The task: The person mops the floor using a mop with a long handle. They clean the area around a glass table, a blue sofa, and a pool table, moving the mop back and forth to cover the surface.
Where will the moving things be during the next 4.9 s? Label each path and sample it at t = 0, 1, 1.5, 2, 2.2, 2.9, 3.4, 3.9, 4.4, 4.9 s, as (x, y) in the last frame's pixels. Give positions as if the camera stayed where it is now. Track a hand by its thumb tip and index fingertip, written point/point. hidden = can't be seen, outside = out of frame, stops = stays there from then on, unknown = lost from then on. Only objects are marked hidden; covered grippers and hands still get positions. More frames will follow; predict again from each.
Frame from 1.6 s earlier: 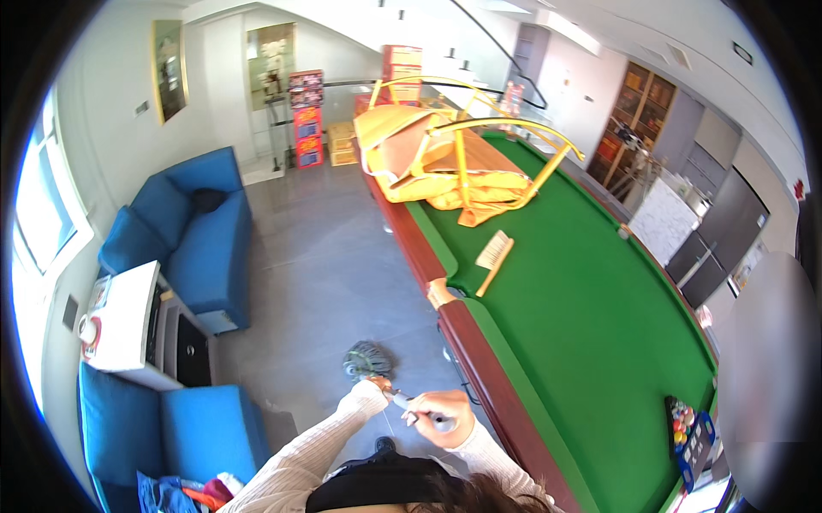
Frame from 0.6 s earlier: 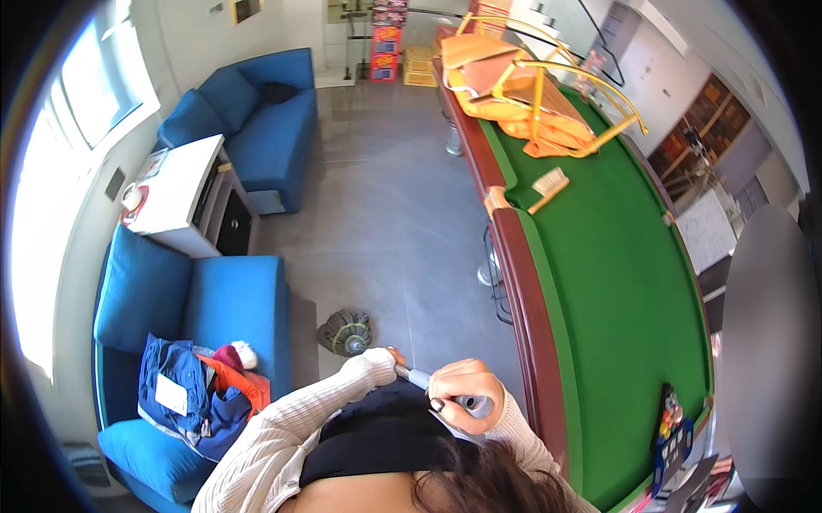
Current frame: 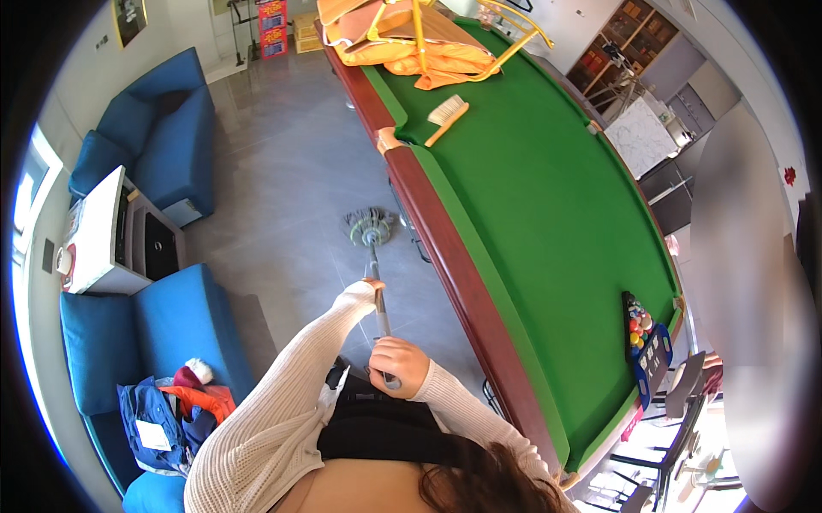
long-handled spin mop: (375, 272) (411, 368) (413, 364) (280, 395) (264, 418) (302, 446) (372, 425) (357, 363) (345, 349) (355, 282)
left hand: (380, 298)/(383, 295) (439, 358)/(440, 353) (405, 359)/(403, 353) (307, 389)/(301, 383) (297, 406)/(288, 399) (350, 428)/(355, 418) (399, 410)/(399, 404) (377, 369)/(382, 363) (377, 354)/(377, 356) (373, 300)/(371, 298)
right hand: (376, 370)/(384, 370) (431, 386)/(447, 388) (389, 432)/(408, 430) (318, 474)/(320, 474) (310, 467)/(315, 468) (390, 500)/(407, 499) (391, 509)/(406, 511) (381, 475)/(390, 480) (358, 448)/(368, 453) (355, 367)/(362, 369)

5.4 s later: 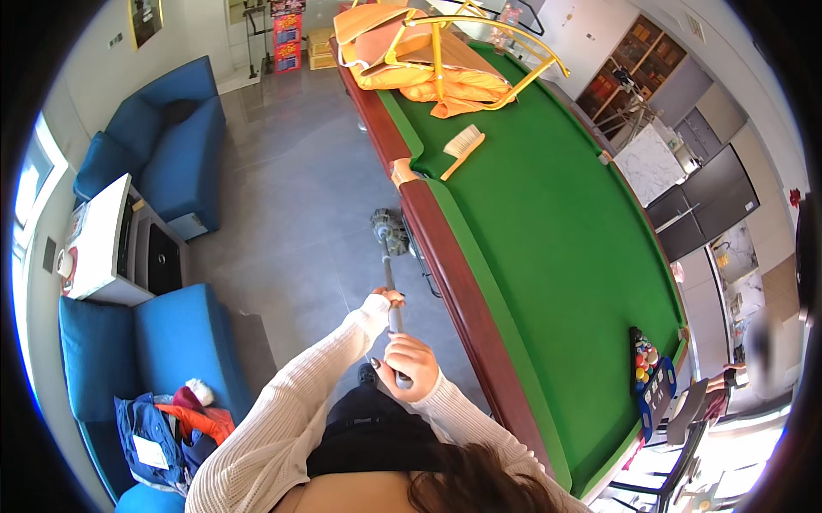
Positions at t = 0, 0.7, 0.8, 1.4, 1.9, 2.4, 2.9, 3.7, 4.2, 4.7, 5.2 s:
long-handled spin mop: (389, 280) (301, 416) (294, 439) (346, 470) (388, 374) (411, 290) (393, 354) (325, 447) (350, 502) (401, 512) (468, 507)
left hand: (400, 296)/(396, 295) (330, 389)/(325, 394) (319, 409)/(316, 414) (375, 432)/(368, 435) (401, 360)/(395, 361) (407, 295)/(403, 297) (391, 339)/(384, 342) (338, 410)/(335, 415) (358, 456)/(363, 455) (399, 464)/(402, 462) (471, 460)/(465, 471)
right hand: (382, 361)/(396, 370) (364, 498)/(379, 500) (362, 509)/(378, 511) outside (408, 470)/(423, 467) (437, 407)/(451, 411) (426, 427)/(441, 430) outside outside outside outside

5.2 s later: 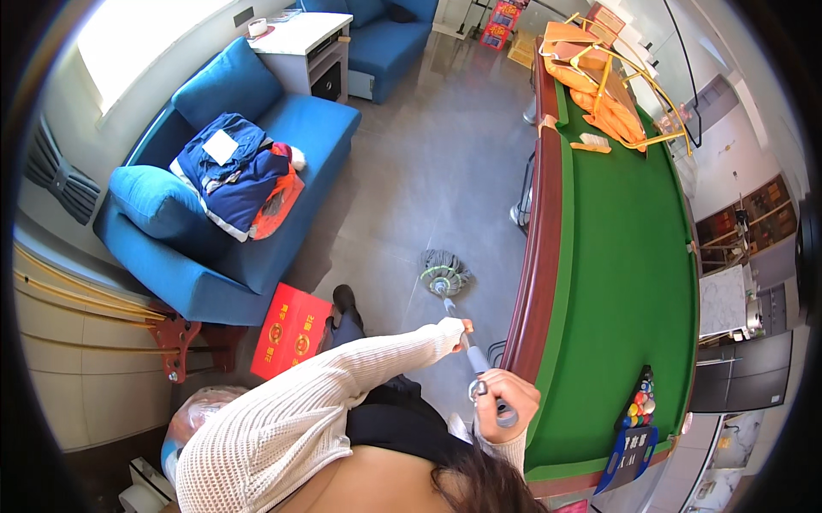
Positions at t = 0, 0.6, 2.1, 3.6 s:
long-handled spin mop: (457, 321) (373, 311) (483, 311) (512, 154)
left hand: (472, 326)/(461, 329) (380, 300)/(375, 303) (477, 320)/(473, 323) (502, 183)/(496, 183)
right hand: (485, 388)/(490, 396) (455, 346)/(451, 361) (437, 363)/(444, 364) (482, 184)/(482, 180)

